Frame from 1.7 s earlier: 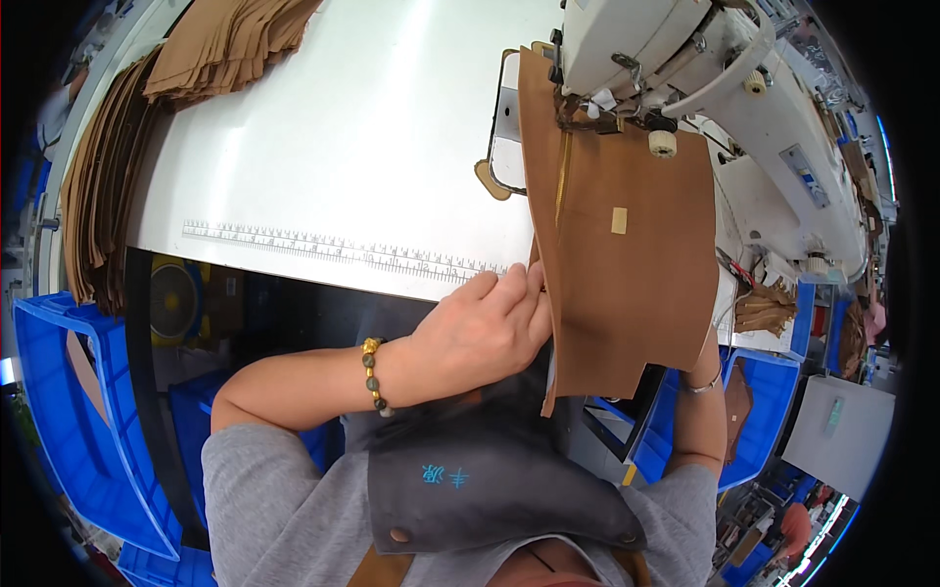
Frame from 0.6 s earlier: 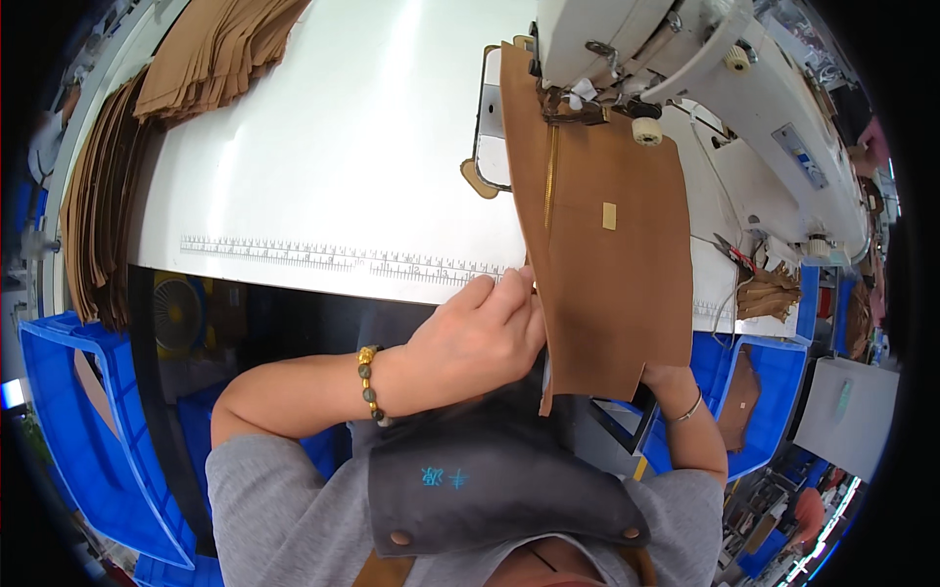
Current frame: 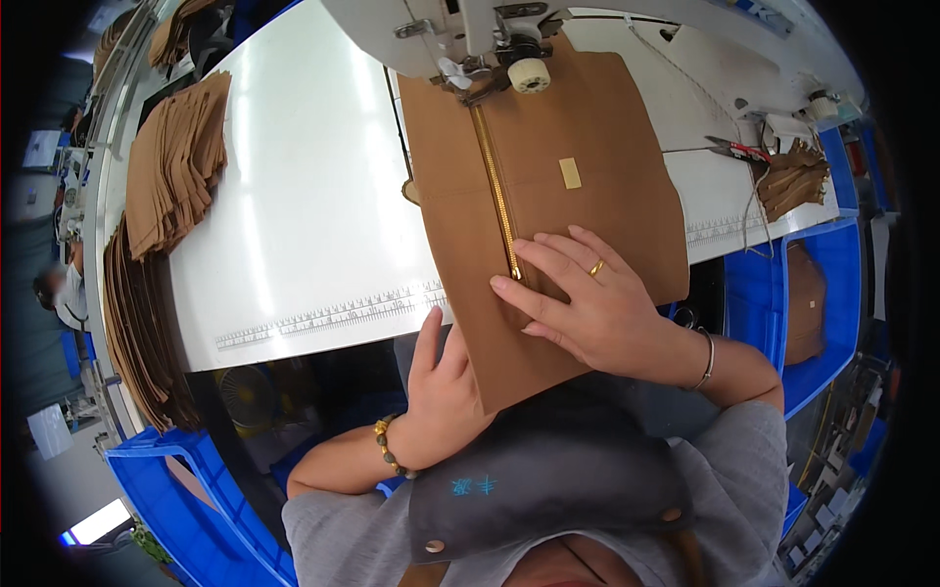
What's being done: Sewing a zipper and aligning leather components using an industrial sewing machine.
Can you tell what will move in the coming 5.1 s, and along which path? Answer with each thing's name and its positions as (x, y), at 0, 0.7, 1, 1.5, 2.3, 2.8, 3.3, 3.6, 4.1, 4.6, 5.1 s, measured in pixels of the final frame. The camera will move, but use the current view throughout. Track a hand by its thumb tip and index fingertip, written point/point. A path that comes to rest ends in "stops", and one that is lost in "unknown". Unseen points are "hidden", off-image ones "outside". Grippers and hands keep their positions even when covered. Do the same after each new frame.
brown leather panel with gold zipper: (543, 195) (538, 192) (541, 190) (542, 189) (535, 160) (529, 141) (532, 147) (532, 146) (533, 150) (523, 137) (524, 140)
left hand: (510, 363)/(524, 321) (486, 282)/(473, 203) (496, 294)/(476, 200) (506, 304)/(487, 194) (497, 259)/(475, 159) (492, 216)/(462, 125) (492, 209)/(464, 121) (492, 208)/(465, 119) (492, 221)/(474, 155) (493, 257)/(479, 185) (489, 247)/(468, 173)
right hand: (532, 332)/(510, 286) (532, 333)/(512, 281) (525, 269)/(517, 191) (534, 289)/(516, 194) (521, 244)/(501, 154) (504, 203)/(492, 128) (508, 203)/(502, 135) (506, 200)/(495, 128) (517, 218)/(505, 167) (524, 243)/(511, 192) (522, 256)/(512, 198)

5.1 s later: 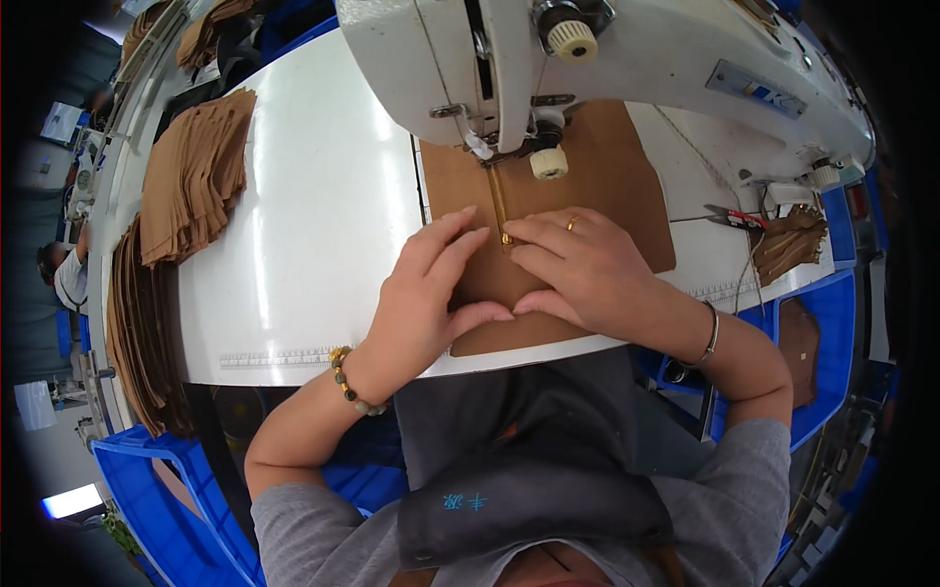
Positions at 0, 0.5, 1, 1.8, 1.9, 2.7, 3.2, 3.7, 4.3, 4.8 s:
brown leather panel with gold zipper: (539, 201) (540, 196) (545, 198) (541, 199) (540, 197) (538, 198) (538, 189) (532, 170) (533, 165) (533, 160)
left hand: (496, 301)/(483, 229) (473, 321)/(490, 284) (470, 285)/(487, 258) (473, 306)/(479, 291) (465, 313)/(468, 302) (498, 316)/(493, 241) (495, 303)/(493, 230) (494, 252)/(483, 185) (492, 257)/(488, 193) (498, 241)/(484, 180)
right hand: (526, 311)/(522, 256) (525, 323)/(511, 263) (550, 307)/(513, 254) (517, 373)/(517, 255) (514, 378)/(516, 257) (529, 306)/(518, 233) (527, 295)/(515, 221) (517, 251)/(505, 182) (535, 211)/(525, 184) (520, 243)/(514, 190)

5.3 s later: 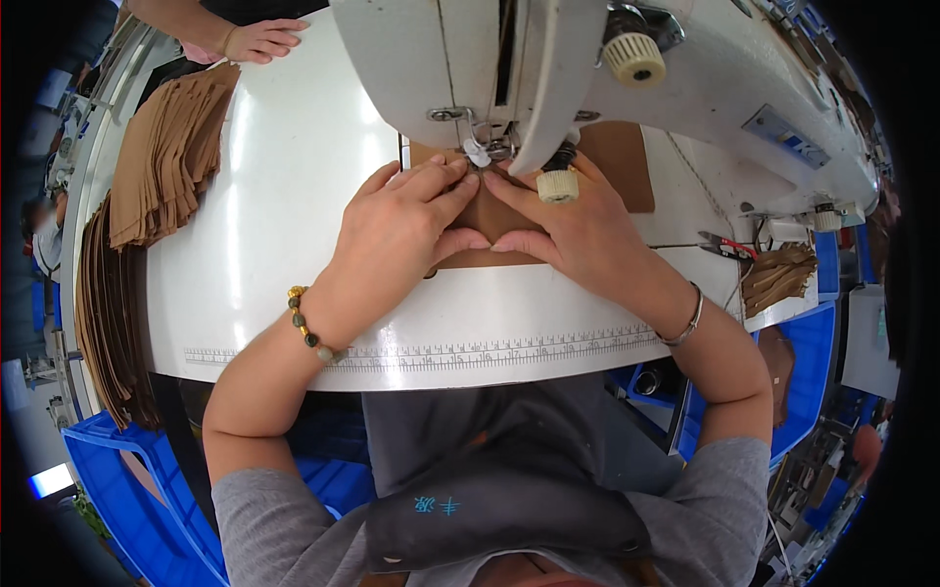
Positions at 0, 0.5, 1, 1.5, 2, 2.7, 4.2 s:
brown leather panel with gold zipper: (526, 164) (525, 162) (526, 160) (572, 226) (571, 225) (572, 222) (538, 192)
left hand: (475, 243)/(474, 176) (478, 240)/(475, 175) (479, 235)/(472, 177) (475, 255)/(473, 191) (475, 270)/(470, 192) (473, 258)/(466, 186) (424, 224)/(426, 162)
right hand: (501, 250)/(507, 199) (503, 247)/(511, 192) (521, 213)/(527, 167) (510, 302)/(515, 260) (503, 268)/(496, 198) (497, 252)/(500, 192) (493, 110)/(512, 74)

